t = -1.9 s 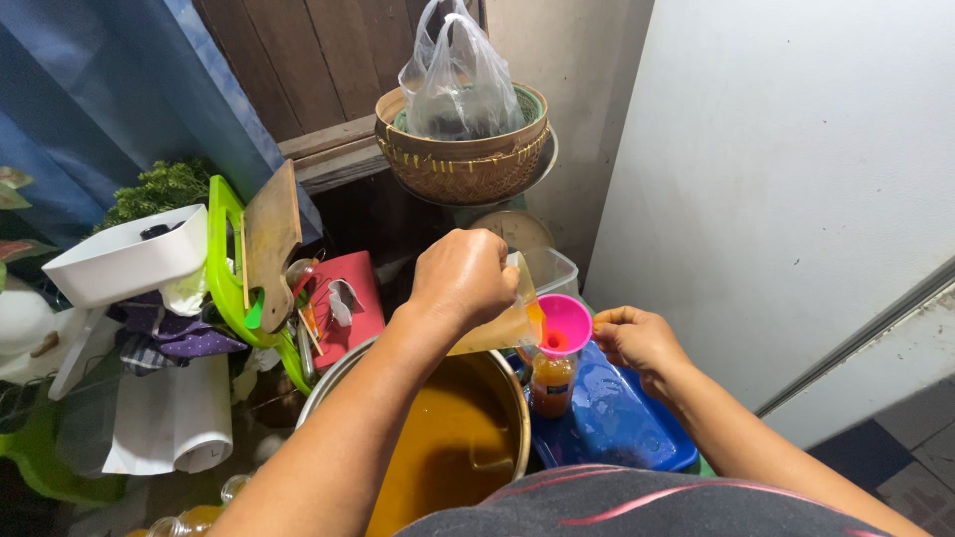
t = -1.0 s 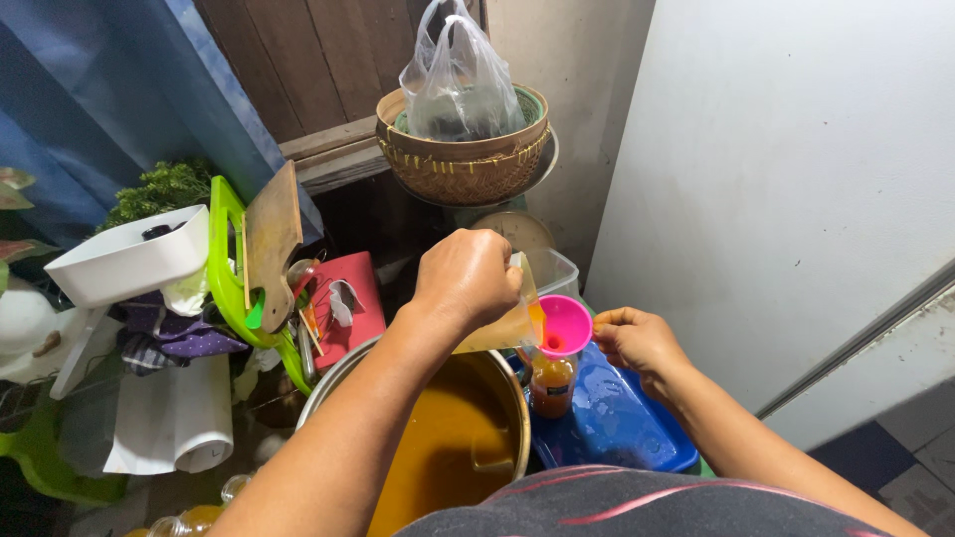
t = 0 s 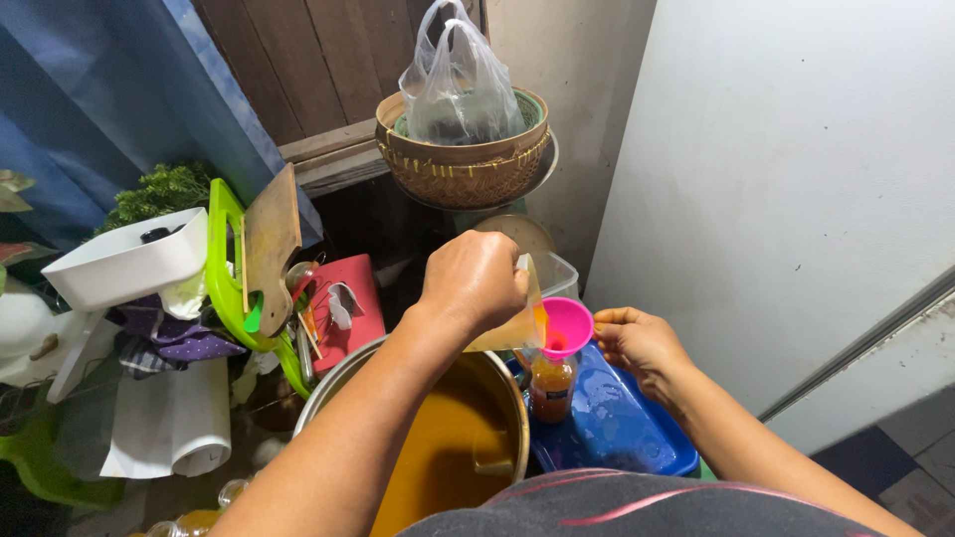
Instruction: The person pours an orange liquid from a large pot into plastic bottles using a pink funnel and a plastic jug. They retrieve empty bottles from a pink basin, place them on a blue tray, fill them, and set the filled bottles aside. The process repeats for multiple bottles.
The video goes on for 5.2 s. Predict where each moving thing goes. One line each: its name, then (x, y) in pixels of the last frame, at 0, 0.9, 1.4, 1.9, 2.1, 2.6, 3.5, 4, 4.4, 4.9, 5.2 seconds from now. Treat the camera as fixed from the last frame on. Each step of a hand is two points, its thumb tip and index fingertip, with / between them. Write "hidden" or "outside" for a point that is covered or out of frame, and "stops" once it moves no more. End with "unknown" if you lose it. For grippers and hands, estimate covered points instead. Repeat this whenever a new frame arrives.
translucent plastic jug: (509, 316) (513, 315) (514, 315) (512, 317) (509, 315) (505, 312) (498, 306) (496, 296) (495, 294) (480, 318) (421, 359)
left hand: (514, 272)/(504, 276) (519, 269)/(506, 275) (523, 270)/(512, 276) (529, 268)/(514, 276) (528, 272)/(516, 278) (536, 277)/(523, 285) (536, 283)/(528, 288) (537, 283)/(533, 288) (540, 286)/(538, 291) (472, 295)/(460, 307) (398, 345)/(390, 358)
right hand: (598, 326)/(594, 320) (598, 326)/(595, 320) (597, 327)/(595, 322) (597, 327)/(594, 320) (598, 328)/(596, 320) (598, 328)/(596, 322) (598, 328)/(595, 321) (599, 329)/(596, 322) (600, 331)/(597, 324) (609, 319)/(612, 308) (500, 426)/(495, 413)

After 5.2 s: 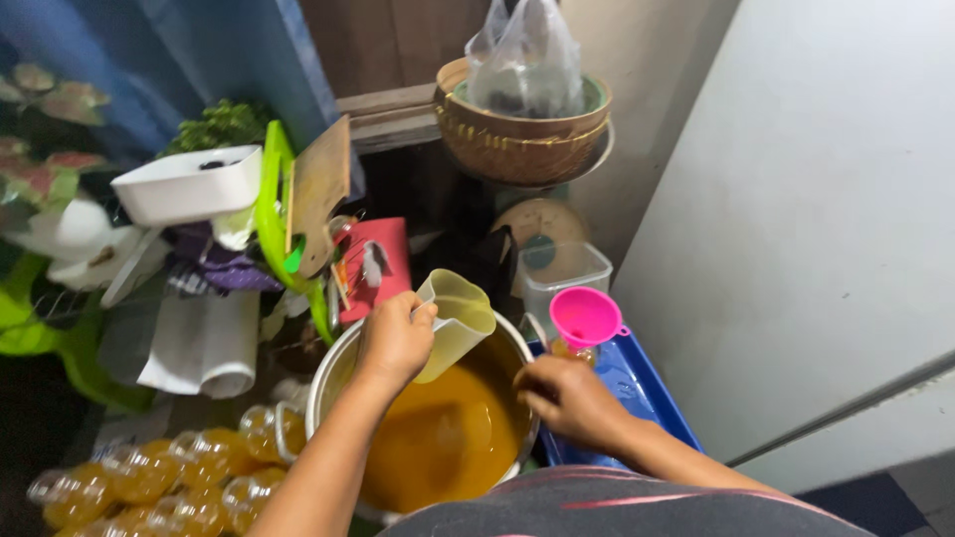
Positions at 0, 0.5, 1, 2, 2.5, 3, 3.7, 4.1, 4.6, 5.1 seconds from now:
translucent plastic jug: (452, 322) (389, 406) (390, 430) (450, 409) (499, 322) (516, 298) (525, 299) stops
left hand: (432, 305)/(422, 317) (404, 433)/(407, 419) (404, 471)/(415, 454) (425, 397)/(431, 406) (474, 298)/(474, 314) (503, 264)/(493, 270) (521, 261)/(519, 262) stops
right hand: (521, 398)/(517, 385) (514, 467)/(509, 456) (511, 466)/(505, 456) (557, 361)/(549, 359) (636, 320)/(641, 325) (631, 328)/(626, 324) (629, 323)/(627, 318) stops

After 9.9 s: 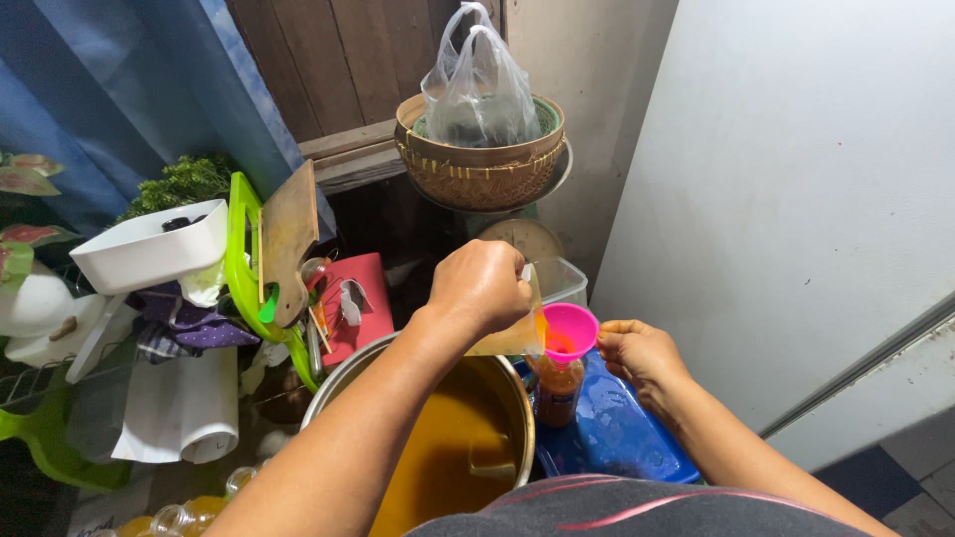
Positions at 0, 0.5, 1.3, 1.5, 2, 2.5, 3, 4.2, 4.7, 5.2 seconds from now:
translucent plastic jug: (510, 321) (511, 323) (510, 324) (511, 324) (509, 324) (511, 324) (510, 320) (499, 317) (477, 336) (496, 339)
pink funnel: (567, 331) (567, 332) (568, 331) (568, 331) (568, 332) (570, 331) (570, 331) (570, 332) (572, 322) (536, 394)
left hand: (512, 285)/(514, 287) (515, 286)/(514, 288) (526, 282)/(518, 290) (528, 281)/(520, 290) (530, 290)/(525, 296) (531, 293)/(529, 297) (533, 295)/(530, 296) (480, 288)/(473, 300) (450, 309)/(451, 329) (442, 324)/(453, 344)
right hand: (601, 336)/(601, 331) (603, 337)/(601, 331) (603, 336)/(603, 331) (602, 337)/(602, 332) (603, 338)/(603, 332) (604, 337)/(603, 332) (605, 337)/(604, 332) (609, 338)/(607, 329) (617, 331)/(615, 323) (580, 388)/(575, 382)

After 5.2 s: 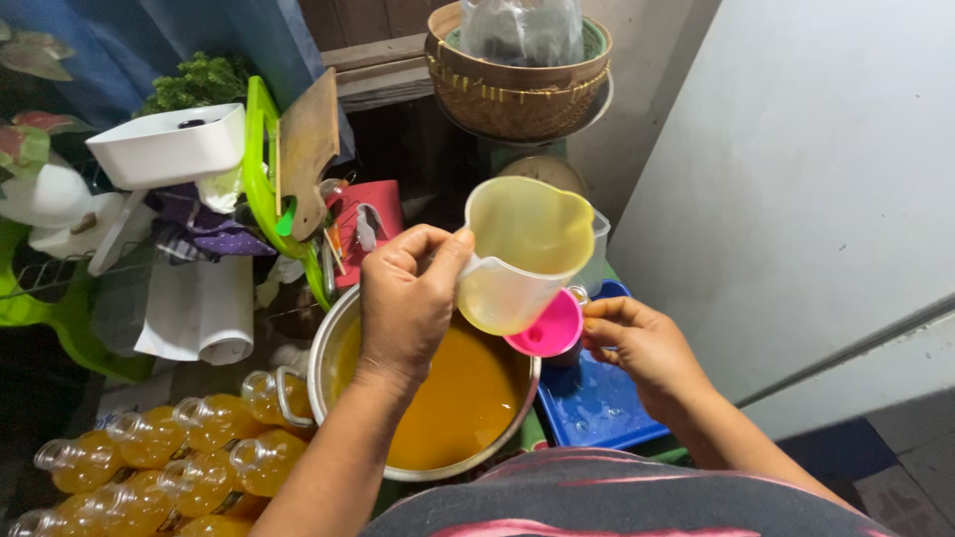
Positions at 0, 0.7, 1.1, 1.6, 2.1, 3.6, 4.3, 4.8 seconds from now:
translucent plastic jug: (521, 254) (638, 387) (630, 390) (612, 393) stops
pink funnel: (546, 324) (678, 304) (641, 374) (614, 387) stops
plastic bottle of orange drink: (567, 343) (567, 343) (567, 343) (567, 343) (564, 334) outside (275, 521) (261, 527)
left hand: (465, 235)/(473, 257) (605, 375)/(614, 381) (606, 396)/(606, 403) (588, 413)/(580, 392) (458, 416)/(453, 413) outside/(189, 530) outside outside
right hand: (590, 323)/(586, 319) (739, 326)/(737, 315) (681, 398)/(676, 391) (629, 335)/(641, 322) (562, 314)/(566, 289) (250, 506)/(263, 467) (254, 508)/(261, 471) (244, 526)/(245, 472)

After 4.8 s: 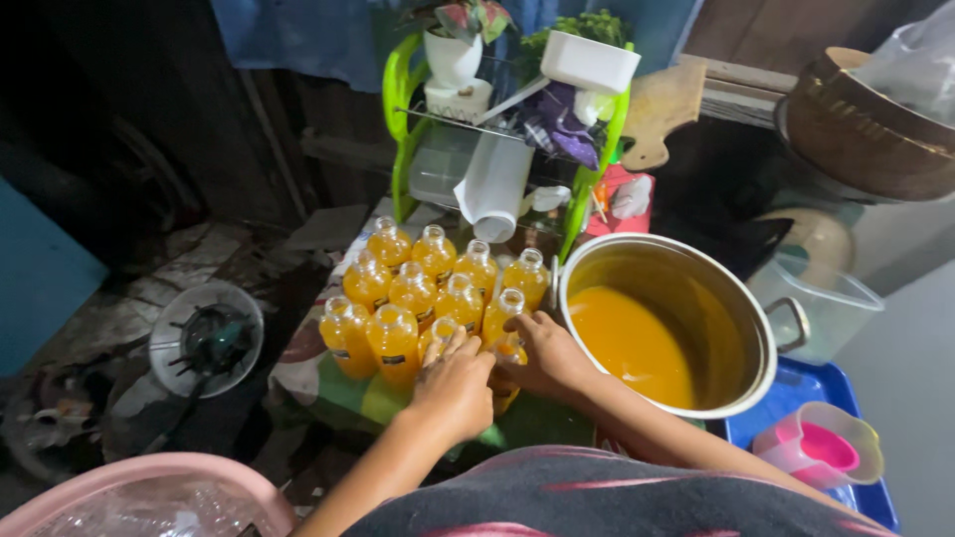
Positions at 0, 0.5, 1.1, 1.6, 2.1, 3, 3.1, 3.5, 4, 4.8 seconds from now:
empty clear plastic bottle: hidden hidden (185, 528) (185, 528) (185, 528) (185, 528) (185, 528) outside outside outside
left hand: (481, 392)/(487, 367) (519, 369)/(488, 292) outside/(425, 528) outside outside outside outside outside outside outside
right hand: (499, 363)/(510, 327) (535, 344)/(567, 265) outside/(466, 456) outside outside outside outside outside/(165, 465) outside outside/(214, 454)

